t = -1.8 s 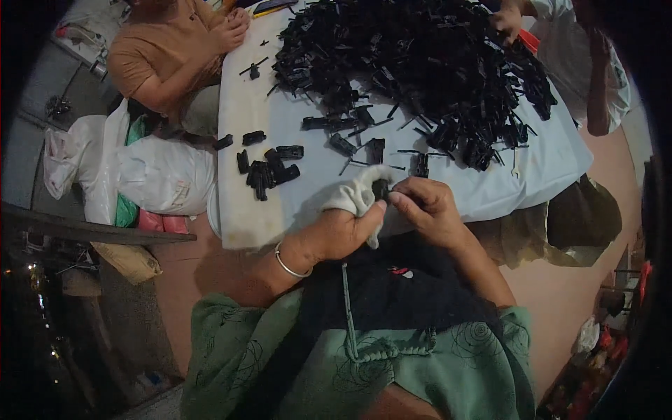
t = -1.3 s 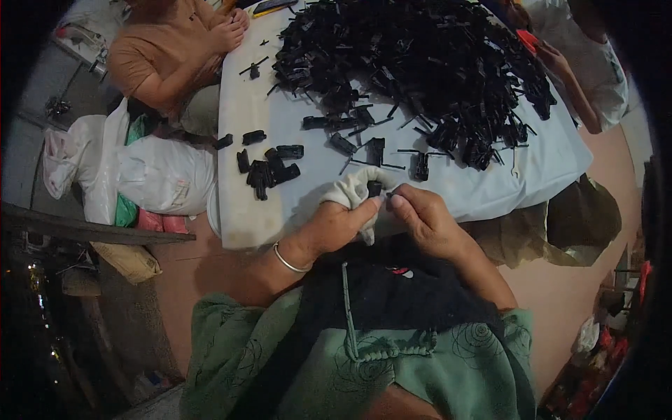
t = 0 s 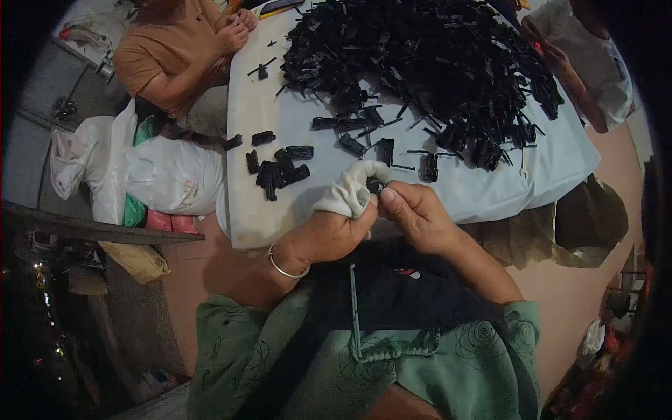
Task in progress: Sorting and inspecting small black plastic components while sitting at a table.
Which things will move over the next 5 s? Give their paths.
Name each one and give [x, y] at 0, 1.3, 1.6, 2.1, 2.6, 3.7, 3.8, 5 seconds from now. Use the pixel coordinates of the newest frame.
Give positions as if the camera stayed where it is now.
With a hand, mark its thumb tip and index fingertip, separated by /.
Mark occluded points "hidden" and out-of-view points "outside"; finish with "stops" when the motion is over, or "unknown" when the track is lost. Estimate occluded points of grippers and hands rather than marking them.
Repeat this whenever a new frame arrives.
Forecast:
small black plastic part: [374, 185] [285, 157] stops
small black plastic part: [384, 151] hidden [410, 169] [399, 174] [371, 155] hidden hidden [291, 174]
small black plastic part: [428, 167] [428, 167] [428, 167] [428, 167] [428, 167] [428, 167] [431, 167] [401, 181]
left hand: [372, 202]/[381, 173] [397, 170]/[397, 154] [403, 178]/[410, 167] [399, 188]/[400, 168] [377, 168]/[376, 147] [319, 167]/[329, 144] [314, 165]/[322, 143] [399, 197]/[400, 171]
right hand: [382, 194]/[390, 214] [414, 198]/[411, 186] [409, 177]/[418, 176] [399, 176]/[399, 194] [405, 187]/[407, 182] [427, 175]/[441, 175] [427, 176]/[442, 174] [406, 187]/[414, 196]

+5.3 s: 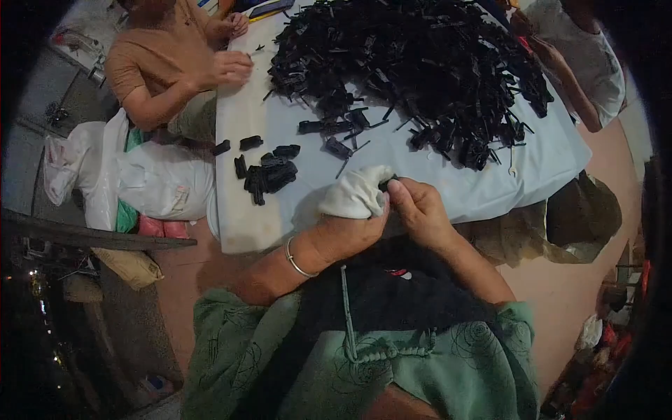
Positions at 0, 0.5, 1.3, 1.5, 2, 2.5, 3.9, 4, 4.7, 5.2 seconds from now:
small black plastic part: [386, 185] [371, 169] [364, 184] [338, 183] [278, 183] stops
small black plastic part: [338, 148] [338, 148] [338, 148] [338, 148] [354, 170] [380, 178] [370, 182] [372, 186] [321, 170] [289, 161]
cluster of black plastic parts: [340, 122] [340, 122] [340, 122] [340, 122] [340, 122] [340, 122] [340, 122] [340, 122] [340, 122] [404, 150]
left hand: [386, 193]/[388, 171] [377, 183]/[374, 154] [361, 199]/[365, 180] [305, 177]/[309, 162] [345, 174]/[343, 157] [374, 186]/[376, 169] [373, 197]/[376, 175] [373, 197]/[376, 176] [302, 142]/[311, 121] [383, 144]/[401, 115]
right hand: [389, 186]/[390, 201] [397, 196]/[397, 192] [366, 194]/[374, 202] [370, 168]/[371, 164] [376, 192]/[376, 184] [378, 185]/[392, 187] [387, 190]/[392, 196] [383, 196]/[389, 202] [386, 178]/[389, 188] [422, 180]/[422, 187]

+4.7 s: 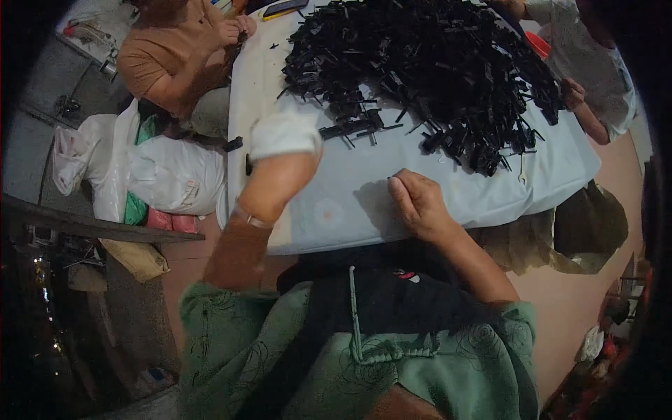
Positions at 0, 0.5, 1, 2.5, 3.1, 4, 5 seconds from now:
small black plastic part: [331, 170] [299, 160] [299, 160] [299, 160] [299, 160] [299, 160] hidden
cluster of black plastic parts: [356, 122] [414, 153] [389, 147] [381, 145] stops
small black plastic part: hidden hidden [378, 185] [397, 199] [377, 175] [391, 205] [296, 159]
small black plastic part: hidden hidden hidden [414, 179] [414, 179] [414, 179] [394, 206]
left hand: [313, 142]/[321, 122] [393, 146]/[412, 118] [372, 168]/[380, 155] [394, 207]/[398, 186] [385, 188]/[385, 167] [392, 216]/[395, 196] [404, 186]/[415, 183]
right hand: [395, 181]/[397, 191] [431, 184]/[431, 190] [406, 196]/[415, 195] [400, 202]/[405, 214] [405, 214]/[404, 203] [390, 210]/[396, 224] [413, 213]/[408, 206]

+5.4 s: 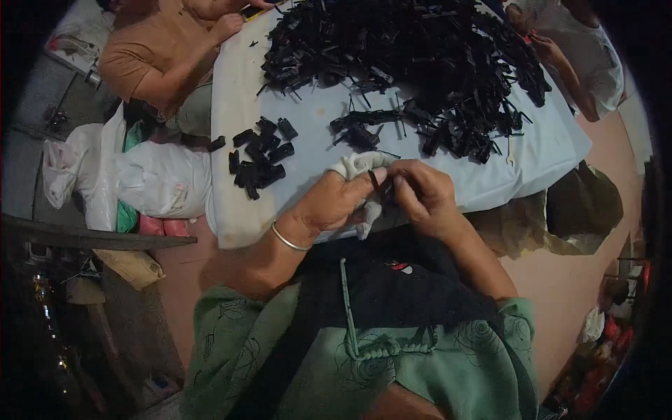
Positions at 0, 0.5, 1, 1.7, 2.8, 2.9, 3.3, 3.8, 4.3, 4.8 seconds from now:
thin metal trimming blade: hidden hidden hidden [398, 183] hidden hidden hidden hidden hidden [385, 192]
small black plastic part: [382, 188] [384, 187] [383, 183] [386, 184] [281, 155] stops
small black plastic part: hidden hidden hidden hidden [385, 176] [383, 184] [387, 191] [383, 189] [382, 186] [369, 172]
left hand: [381, 177]/[390, 164] [385, 199]/[390, 174] [384, 194]/[385, 171] [387, 197]/[397, 173] [361, 186]/[362, 159] [380, 192]/[380, 169] [387, 194]/[390, 177] [382, 202]/[384, 180] [383, 197]/[383, 172] [372, 186]/[376, 160]
right hand: [396, 182]/[392, 169] [398, 181]/[406, 186] [386, 185]/[388, 200] [396, 195]/[400, 198] [389, 191]/[398, 186] [386, 198]/[394, 193] [395, 182]/[410, 186] [385, 189]/[387, 203] [384, 187]/[384, 203] [396, 191]/[396, 188]

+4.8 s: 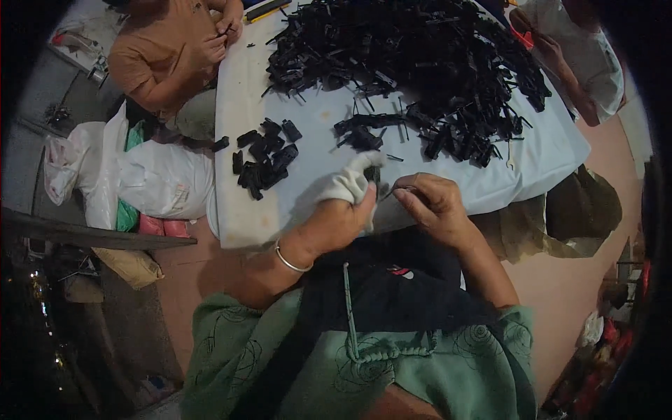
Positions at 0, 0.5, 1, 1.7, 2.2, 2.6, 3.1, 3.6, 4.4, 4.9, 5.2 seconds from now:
small black plastic part: [373, 174] [381, 188] [346, 182] [299, 175] stops
small black plastic part: [373, 161] [373, 161] [371, 166] [374, 164] [384, 175] [383, 179] [367, 166] [378, 182] [337, 165] [310, 155] [310, 155]
small black plastic part: hidden hidden hidden hidden hidden hidden hidden hidden [392, 143] [383, 190] [388, 189]
left hand: [375, 189]/[379, 163] [381, 199]/[386, 179] [320, 180]/[325, 166] [380, 177]/[376, 154] [383, 191]/[382, 169] [383, 193]/[381, 171] [367, 181]/[368, 152] [377, 194]/[382, 170] [315, 159]/[319, 146] [379, 177]/[390, 179] [394, 205]/[402, 177]
right hand: [399, 194]/[399, 191] [384, 196]/[390, 209] [381, 190]/[379, 180] [391, 193]/[394, 185] [390, 186]/[398, 195] [385, 181]/[386, 198] [394, 186]/[395, 181] [385, 192]/[392, 201] [394, 152]/[400, 147] [407, 195]/[394, 174] [396, 180]/[409, 183]

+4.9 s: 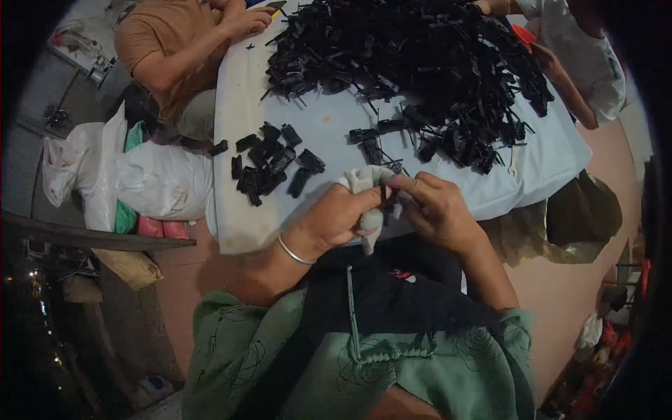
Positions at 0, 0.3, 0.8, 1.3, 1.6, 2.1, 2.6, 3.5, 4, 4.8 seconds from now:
small black plastic part: [385, 196] [391, 195] [390, 194] [381, 185] [380, 191] [338, 170] [372, 190] [317, 154] stops
small black plastic part: [395, 167] [395, 167] [395, 167] [395, 167] [395, 167] [395, 167] [395, 167] [399, 170] [396, 198] [388, 200]
left hand: [381, 183]/[393, 185] [396, 212]/[404, 184] [388, 208]/[389, 186] [379, 197]/[384, 172] [382, 206]/[389, 188] [343, 187]/[346, 167] [372, 202]/[378, 180] [356, 195]/[356, 166] [391, 211]/[391, 182] [386, 210]/[386, 188]
right hand: [409, 201]/[397, 181] [398, 186]/[411, 190] [391, 199]/[395, 212] [398, 204]/[399, 201] [390, 205]/[397, 212] [396, 192]/[406, 202] [376, 202]/[382, 215] [413, 185]/[424, 187] [397, 199]/[414, 199] [391, 197]/[394, 212]

